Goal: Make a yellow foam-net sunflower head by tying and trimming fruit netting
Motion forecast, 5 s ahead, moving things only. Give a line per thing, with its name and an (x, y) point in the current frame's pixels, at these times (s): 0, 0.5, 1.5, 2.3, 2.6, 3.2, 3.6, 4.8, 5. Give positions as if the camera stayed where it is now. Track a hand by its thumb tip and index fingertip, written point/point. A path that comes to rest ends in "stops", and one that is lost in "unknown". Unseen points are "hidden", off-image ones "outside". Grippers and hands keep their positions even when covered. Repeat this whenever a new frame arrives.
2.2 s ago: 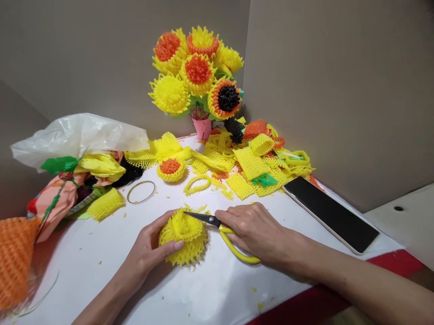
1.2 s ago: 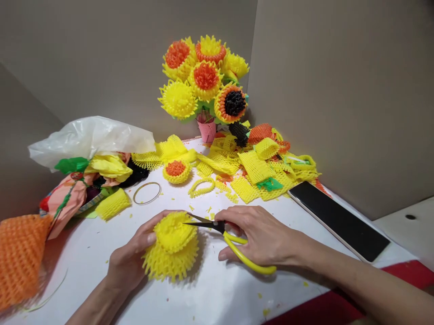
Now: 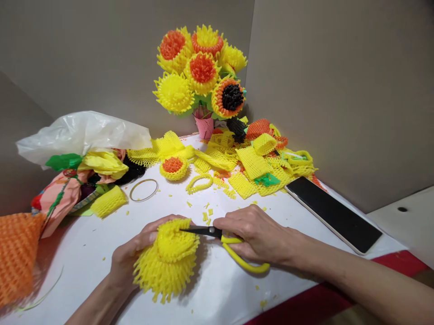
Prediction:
yellow foam-net flower head: (167, 258) (177, 236) (174, 243) (175, 247) (174, 250) (178, 254) (178, 256) (175, 249) (174, 249)
yellow and red handled scissors: (222, 237) (223, 227) (224, 228) (225, 230) (224, 232) (225, 234) (225, 234) (227, 230) (227, 219)
left hand: (156, 236)/(185, 219) (178, 238)/(183, 203) (172, 243)/(184, 214) (171, 247)/(186, 219) (173, 251)/(190, 225) (176, 257)/(195, 223) (174, 257)/(192, 225) (168, 238)/(178, 217) (164, 240)/(179, 216)
right hand: (228, 237)/(222, 237) (228, 230)/(226, 231) (220, 241)/(222, 225) (217, 256)/(218, 227) (218, 258)/(219, 229) (221, 242)/(224, 234) (237, 234)/(233, 238) (220, 249)/(220, 237) (218, 237)/(219, 222)

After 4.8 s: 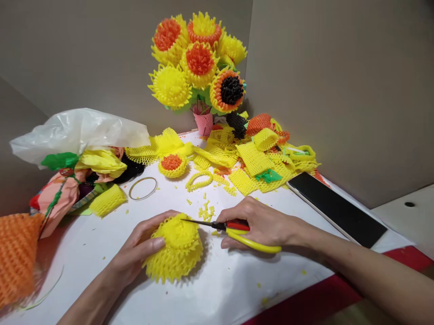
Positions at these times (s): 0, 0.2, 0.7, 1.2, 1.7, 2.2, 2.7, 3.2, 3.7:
yellow foam-net flower head: (174, 248) (173, 249) (169, 256) (174, 260) (175, 257) (174, 257) (174, 257) (193, 229) (192, 239)
yellow and red handled scissors: (227, 228) (227, 217) (226, 232) (224, 235) (223, 234) (225, 234) (224, 233) (225, 207) (223, 209)
left hand: (167, 237)/(177, 216) (162, 240)/(178, 215) (154, 246)/(182, 220) (162, 249)/(180, 224) (167, 242)/(184, 222) (169, 236)/(186, 223) (166, 237)/(189, 223) (174, 240)/(184, 210) (178, 234)/(185, 203)
right hand: (220, 248)/(220, 235) (218, 236)/(219, 220) (220, 272)/(211, 226) (216, 263)/(215, 230) (217, 243)/(216, 231) (232, 233)/(226, 236) (232, 234)/(228, 237) (211, 225)/(218, 216) (209, 229)/(211, 211)

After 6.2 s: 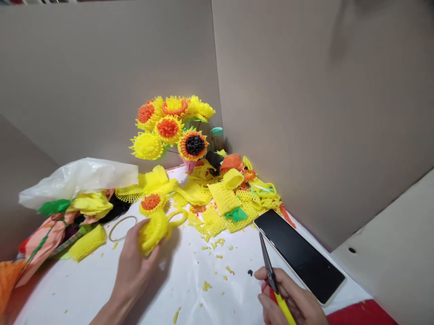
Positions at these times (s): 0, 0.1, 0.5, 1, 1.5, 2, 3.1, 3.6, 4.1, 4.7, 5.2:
yellow foam-net flower head: (154, 231) (154, 229) (191, 222) (187, 264) (128, 209) (85, 231) (122, 320) (143, 277) (117, 310) outside outside
yellow and red handled scissors: hidden hidden hidden (277, 276) outside (174, 209) (148, 274) (173, 240) (167, 266) (168, 288) (169, 294)
left hand: (160, 236)/(154, 219) (161, 233)/(154, 220) (193, 233)/(189, 209) (178, 277)/(185, 245) (127, 211)/(134, 198) (76, 221)/(89, 206) (142, 264)/(159, 266) (147, 313)/(153, 246) outside/(143, 268) outside/(128, 282) outside/(130, 297)

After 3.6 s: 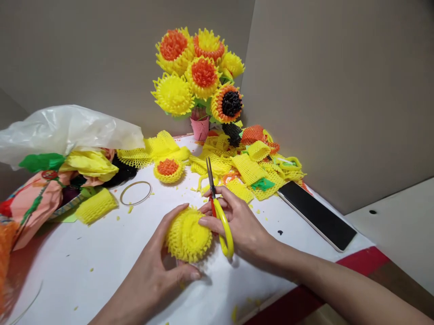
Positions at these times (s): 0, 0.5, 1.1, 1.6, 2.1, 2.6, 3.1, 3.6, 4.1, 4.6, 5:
yellow foam-net flower head: (189, 235) (177, 263) (173, 284) (170, 294) (168, 297) (166, 296) (170, 281) (168, 233) (164, 229) (170, 239) (173, 241)
yellow and red handled scissors: (216, 200) (215, 224) (215, 243) (218, 249) (218, 249) (216, 247) (215, 241) (213, 225) (214, 226) (214, 229) (214, 231)
left hand: (205, 264)/(186, 208) (166, 286)/(186, 226) (155, 308)/(178, 239) (148, 312)/(188, 252) (147, 308)/(189, 253) (144, 302)/(188, 254) (157, 286)/(190, 242) (177, 242)/(169, 203) (170, 231)/(159, 202) (172, 237)/(175, 208) (180, 240)/(178, 212)
right hand: (196, 222)/(204, 200) (207, 249)/(204, 218) (210, 257)/(204, 241) (220, 242)/(206, 244) (222, 240)/(210, 247) (217, 240)/(208, 244) (219, 234)/(210, 240) (204, 240)/(204, 219) (205, 242)/(203, 218) (206, 240)/(204, 221) (207, 240)/(204, 226)

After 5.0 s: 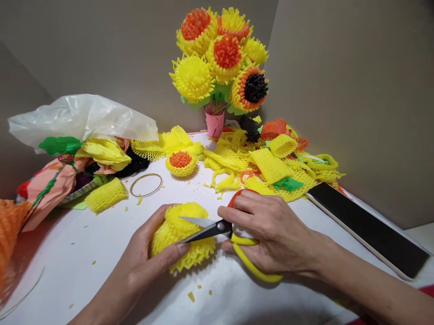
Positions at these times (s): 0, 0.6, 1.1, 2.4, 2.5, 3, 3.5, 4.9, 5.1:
yellow foam-net flower head: (183, 237) (183, 236) (180, 235) (178, 233) (179, 233) (179, 233) (180, 226) (197, 247) (201, 225)
yellow and red handled scissors: (232, 231) (232, 235) (233, 239) (229, 238) (229, 239) (230, 240) (230, 218) (230, 210) (238, 197)
left hand: (192, 236)/(190, 204) (194, 231)/(190, 208) (192, 230)/(183, 212) (194, 231)/(179, 211) (193, 230)/(179, 210) (193, 230)/(178, 210) (184, 233)/(175, 201) (181, 245)/(193, 216) (190, 238)/(193, 204)
right hand: (224, 242)/(220, 224) (236, 234)/(223, 230) (240, 235)/(230, 238) (233, 238)/(222, 234) (237, 237)/(223, 235) (239, 241)/(231, 245) (213, 233)/(216, 226) (218, 223)/(209, 212) (221, 221)/(216, 197)

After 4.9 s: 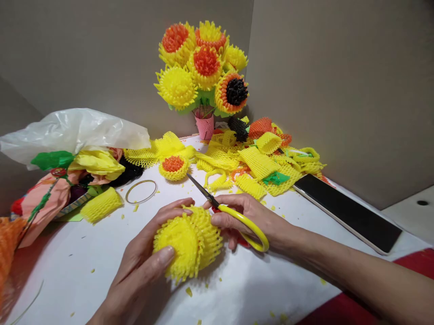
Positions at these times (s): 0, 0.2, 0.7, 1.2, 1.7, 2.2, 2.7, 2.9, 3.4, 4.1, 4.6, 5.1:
yellow foam-net flower head: (189, 243) (191, 222) (185, 221) (173, 239) (173, 227) (168, 229) (171, 242) (183, 242) (184, 240) (197, 240) (194, 240) (193, 244)
yellow and red handled scissors: (219, 207) (225, 194) (223, 229) (210, 284) (198, 304) (218, 238) (220, 199) (220, 199) (227, 189) (227, 187) (231, 181) (231, 180)
left hand: (173, 242)/(184, 216) (182, 235)/(183, 204) (192, 244)/(193, 205) (195, 248)/(201, 219) (191, 238)/(193, 211) (188, 235)/(187, 211) (191, 255)/(190, 215) (200, 262)/(201, 220) (150, 229)/(153, 187) (199, 252)/(206, 217) (197, 249)/(208, 220) (159, 230)/(167, 193)
right hand: (206, 219)/(200, 211) (209, 217)/(206, 196) (226, 221)/(202, 217) (215, 272)/(182, 267) (197, 306)/(176, 293) (213, 238)/(194, 216) (205, 215)/(205, 196) (205, 213)/(205, 196) (212, 200)/(211, 184) (212, 200)/(211, 183) (217, 194)/(215, 178) (217, 194)/(216, 178)

